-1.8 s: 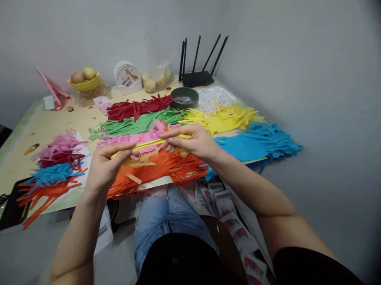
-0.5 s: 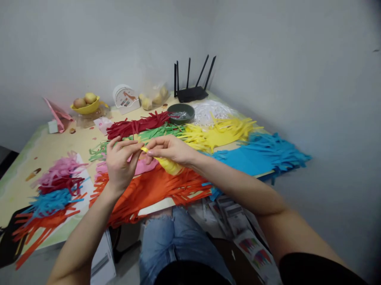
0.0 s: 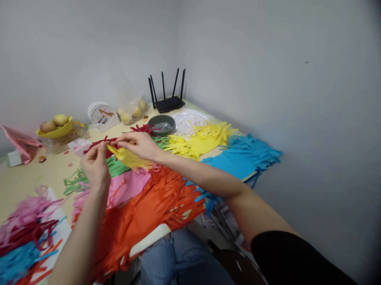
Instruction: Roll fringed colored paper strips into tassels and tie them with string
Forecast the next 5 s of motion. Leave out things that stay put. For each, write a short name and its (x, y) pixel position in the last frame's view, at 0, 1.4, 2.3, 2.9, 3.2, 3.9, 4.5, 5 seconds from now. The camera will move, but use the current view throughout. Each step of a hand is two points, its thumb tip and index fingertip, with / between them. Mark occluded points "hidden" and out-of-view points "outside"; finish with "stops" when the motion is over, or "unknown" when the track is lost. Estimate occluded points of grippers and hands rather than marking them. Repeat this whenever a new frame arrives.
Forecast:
yellow fringed paper strip: (126, 157) (118, 190) (107, 221) (105, 233) (111, 226) (99, 226) (6, 207) hidden
thin silver tie: hidden (118, 171) (105, 199) (103, 203) (105, 205) hidden hidden hidden
left hand: (106, 143)/(108, 144) (118, 172)/(117, 172) (106, 199)/(103, 198) (106, 204)/(104, 201) (104, 207)/(101, 204) (106, 209)/(104, 203) (42, 196)/(41, 201) (117, 170)/(122, 167)
right hand: (119, 139)/(115, 140) (120, 173)/(120, 171) (100, 207)/(107, 195) (97, 212)/(105, 200) (103, 206)/(107, 205) (110, 197)/(112, 199) (164, 173)/(162, 164) (218, 149)/(210, 146)

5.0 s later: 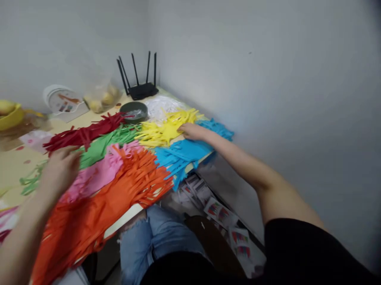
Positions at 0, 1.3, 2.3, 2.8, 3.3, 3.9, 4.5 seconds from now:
yellow fringed paper strip: (170, 128) (176, 121) (177, 120) (174, 119) (160, 117) (46, 143) (42, 220)
left hand: (81, 161)/(88, 158) (178, 131)/(175, 132) (170, 126)/(171, 125) (167, 120)/(167, 120) (136, 122)/(137, 122) (20, 150)/(17, 144) (17, 228)/(7, 221)
right hand: (185, 134)/(178, 132) (184, 128)/(181, 128) (180, 131)/(178, 131) (168, 128)/(168, 124) (174, 111)/(173, 113) (165, 112)/(165, 113) (62, 191)/(67, 189)

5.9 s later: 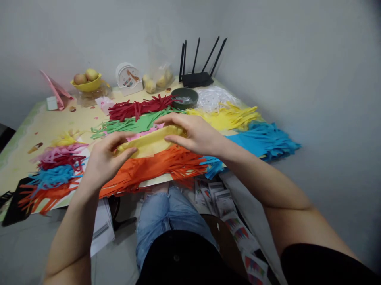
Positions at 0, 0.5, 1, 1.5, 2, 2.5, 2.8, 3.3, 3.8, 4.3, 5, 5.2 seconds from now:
yellow fringed paper strip: (149, 142) (150, 144) (149, 146) (149, 144) (148, 145) (150, 143) (147, 144) (150, 151) (164, 143) (150, 134) (124, 125) (129, 123)
left hand: (138, 149)/(134, 143) (128, 150)/(130, 146) (130, 156)/(130, 162) (134, 150)/(130, 150) (127, 153)/(130, 156) (134, 152)/(136, 150) (132, 150)/(133, 144) (139, 154)/(141, 152) (139, 140)/(148, 137) (131, 120)/(134, 117) (111, 95)/(112, 101) (124, 102)/(123, 103)
right hand: (166, 138)/(157, 130) (172, 138)/(165, 137) (170, 141)/(170, 147) (165, 141)/(163, 141) (167, 141)/(165, 145) (164, 141)/(163, 140) (165, 141)/(156, 140) (169, 152)/(161, 159) (150, 139)/(148, 144) (134, 116)/(133, 117) (183, 89)/(184, 90) (179, 99)/(182, 97)

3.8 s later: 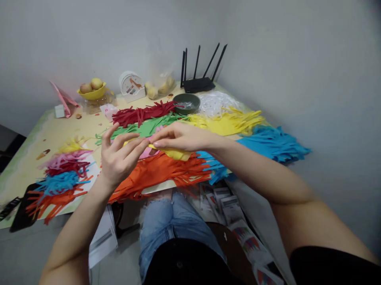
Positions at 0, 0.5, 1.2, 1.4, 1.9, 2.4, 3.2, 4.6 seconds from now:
yellow fringed paper strip: (167, 151) (151, 146) (122, 142) (129, 141) (135, 139) (134, 140) (133, 142) (130, 137)
thin silver tie: hidden hidden hidden hidden (175, 92) (135, 117) (130, 117) (123, 112)
left hand: (142, 147)/(150, 145) (134, 128)/(137, 125) (115, 104)/(116, 109) (127, 109)/(127, 111) (135, 114)/(133, 115) (135, 119)/(135, 119) (130, 120)/(131, 120) (125, 114)/(123, 116)
right hand: (152, 147)/(150, 152) (137, 126)/(136, 126) (185, 95)/(186, 96) (181, 105)/(185, 102) (175, 91)/(175, 93) (136, 119)/(137, 119) (128, 115)/(130, 117) (120, 108)/(125, 111)

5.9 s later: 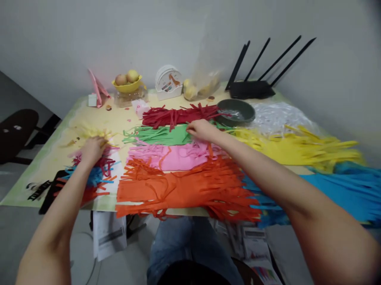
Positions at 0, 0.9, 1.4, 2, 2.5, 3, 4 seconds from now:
green fringed paper strip: (168, 135) (183, 130) (183, 130) (181, 126) (147, 113) (76, 87) (173, 145)
left hand: (109, 143)/(106, 144) (180, 142)/(181, 138) (179, 138)/(180, 139) (174, 125)/(175, 124) unknown
right hand: (190, 131)/(187, 132) (196, 138)/(193, 138) (197, 137)/(196, 136) unknown

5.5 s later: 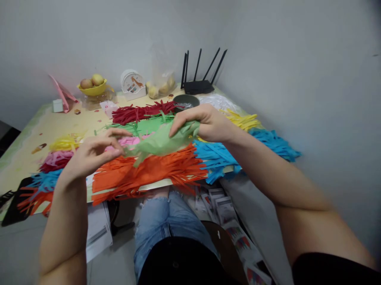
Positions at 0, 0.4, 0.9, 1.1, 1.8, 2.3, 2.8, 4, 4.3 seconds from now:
green fringed paper strip: (162, 141) (171, 139) (165, 142) (155, 142) (156, 143) (159, 143) (158, 144) (156, 148) (153, 150)
left hand: (126, 151)/(129, 151) (169, 146)/(167, 144) (151, 144)/(143, 148) (148, 145)/(142, 148) (132, 147)/(132, 151) (145, 150)/(139, 146) (141, 149)/(140, 146) (142, 153)/(141, 151) (141, 156)/(142, 155)
right hand: (180, 130)/(169, 138) (193, 123)/(178, 139) (180, 141)/(164, 123) (164, 142)/(167, 143) (191, 144)/(173, 149) (175, 143)/(172, 137) (176, 142)/(170, 142) (172, 149)/(167, 149) (173, 150)/(164, 155)

